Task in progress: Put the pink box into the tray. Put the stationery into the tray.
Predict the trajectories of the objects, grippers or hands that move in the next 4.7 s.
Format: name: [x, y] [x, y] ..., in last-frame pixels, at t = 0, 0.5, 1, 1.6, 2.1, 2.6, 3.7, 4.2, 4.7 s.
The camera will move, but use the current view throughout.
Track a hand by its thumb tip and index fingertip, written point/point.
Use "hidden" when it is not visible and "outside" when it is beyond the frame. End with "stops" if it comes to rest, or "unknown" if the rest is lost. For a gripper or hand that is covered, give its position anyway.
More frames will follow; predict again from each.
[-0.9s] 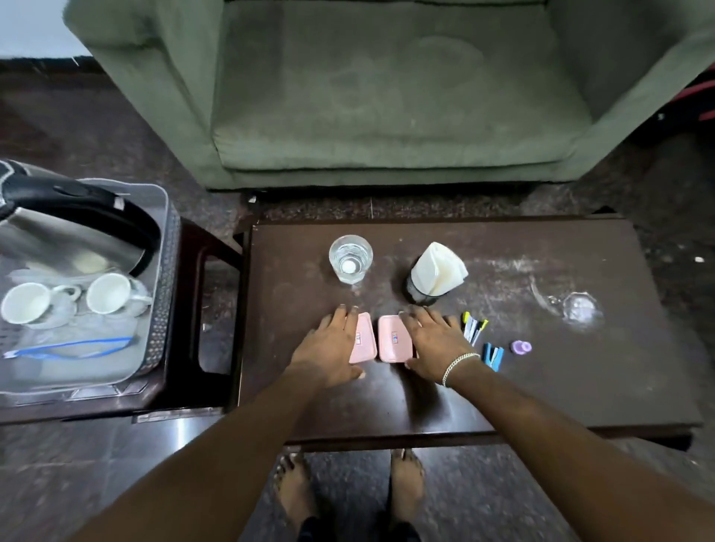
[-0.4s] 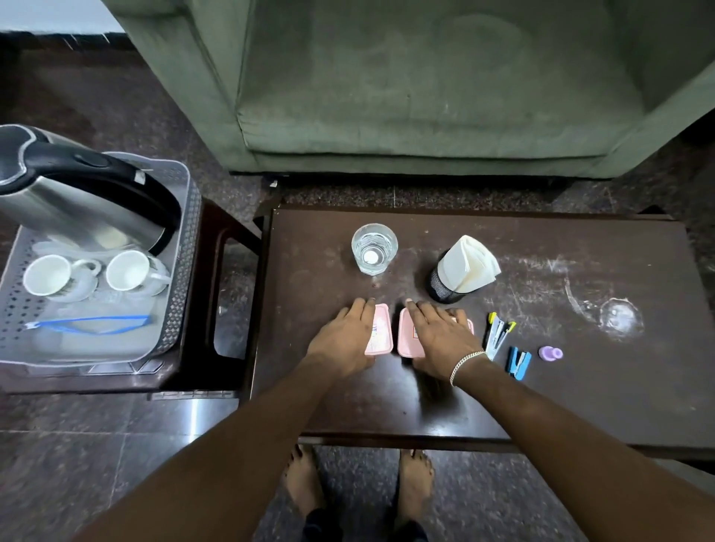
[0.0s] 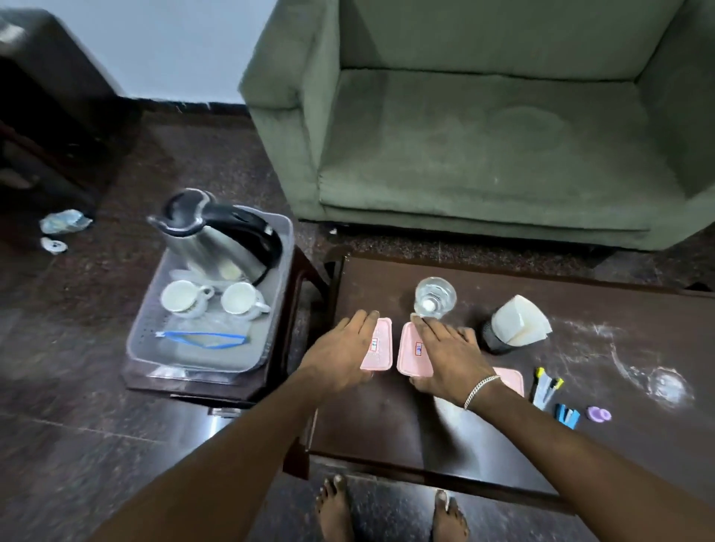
pink box: [378, 344] [183, 324] [208, 338] [209, 347] stops
pink box: [414, 350] [228, 328] [236, 343] [245, 342] stops
pink box: [508, 382] [508, 382] [508, 382] [508, 382] [508, 382] [509, 392] [155, 325] [171, 339] [177, 340]
yellow-tipped paper cutters: [544, 389] [544, 389] [544, 389] [544, 389] [544, 389] [537, 375] [226, 326] [208, 329] [200, 334]
left hand: [372, 372]/[375, 307] [175, 366]/[181, 289] [193, 367]/[211, 310] [225, 318]/[214, 309] [482, 394]/[473, 362] [499, 419]/[507, 357] [154, 370]/[161, 286] [158, 360]/[176, 310] [152, 335]/[172, 307]
right hand: [411, 379]/[414, 312] [218, 363]/[221, 294] [235, 364]/[241, 321] [264, 335]/[269, 324] [522, 392]/[522, 384] [536, 382]/[551, 369] [212, 315]/[224, 312] [192, 314]/[206, 306] [201, 318]/[201, 311]

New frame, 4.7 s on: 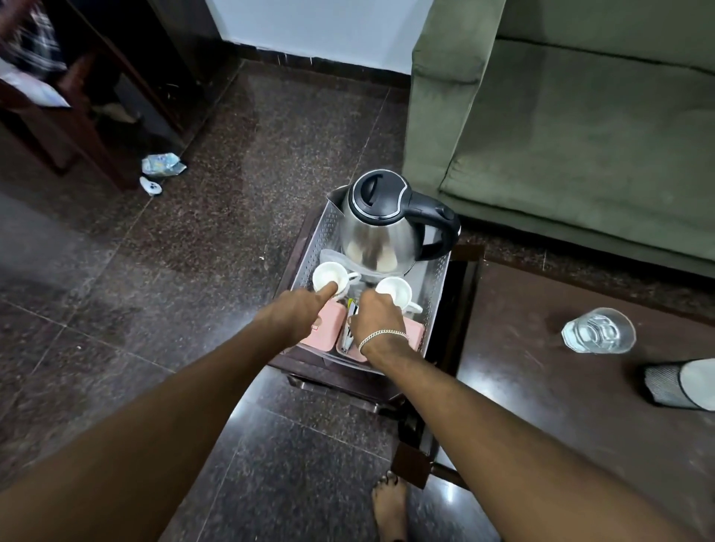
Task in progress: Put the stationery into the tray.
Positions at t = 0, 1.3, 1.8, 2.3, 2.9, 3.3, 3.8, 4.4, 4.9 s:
blue stapler: outside outside outside [697, 433] [352, 318] [385, 334] [391, 341] [398, 349] [398, 349]
small cream sharpener: outside outside outside outside [411, 330] [417, 332] [423, 335] [431, 338] [431, 338]
left hand: [307, 317]/[326, 291] outside outside [705, 444]/[699, 411] [357, 328]/[344, 304] [385, 342]/[379, 318] [428, 336]/[413, 301] [675, 430]/[673, 353] outside
right hand: [362, 311]/[360, 303] outside outside [708, 478]/outside [410, 334]/[405, 322] [412, 331]/[411, 328] [445, 345]/[454, 318] [671, 438]/outside outside

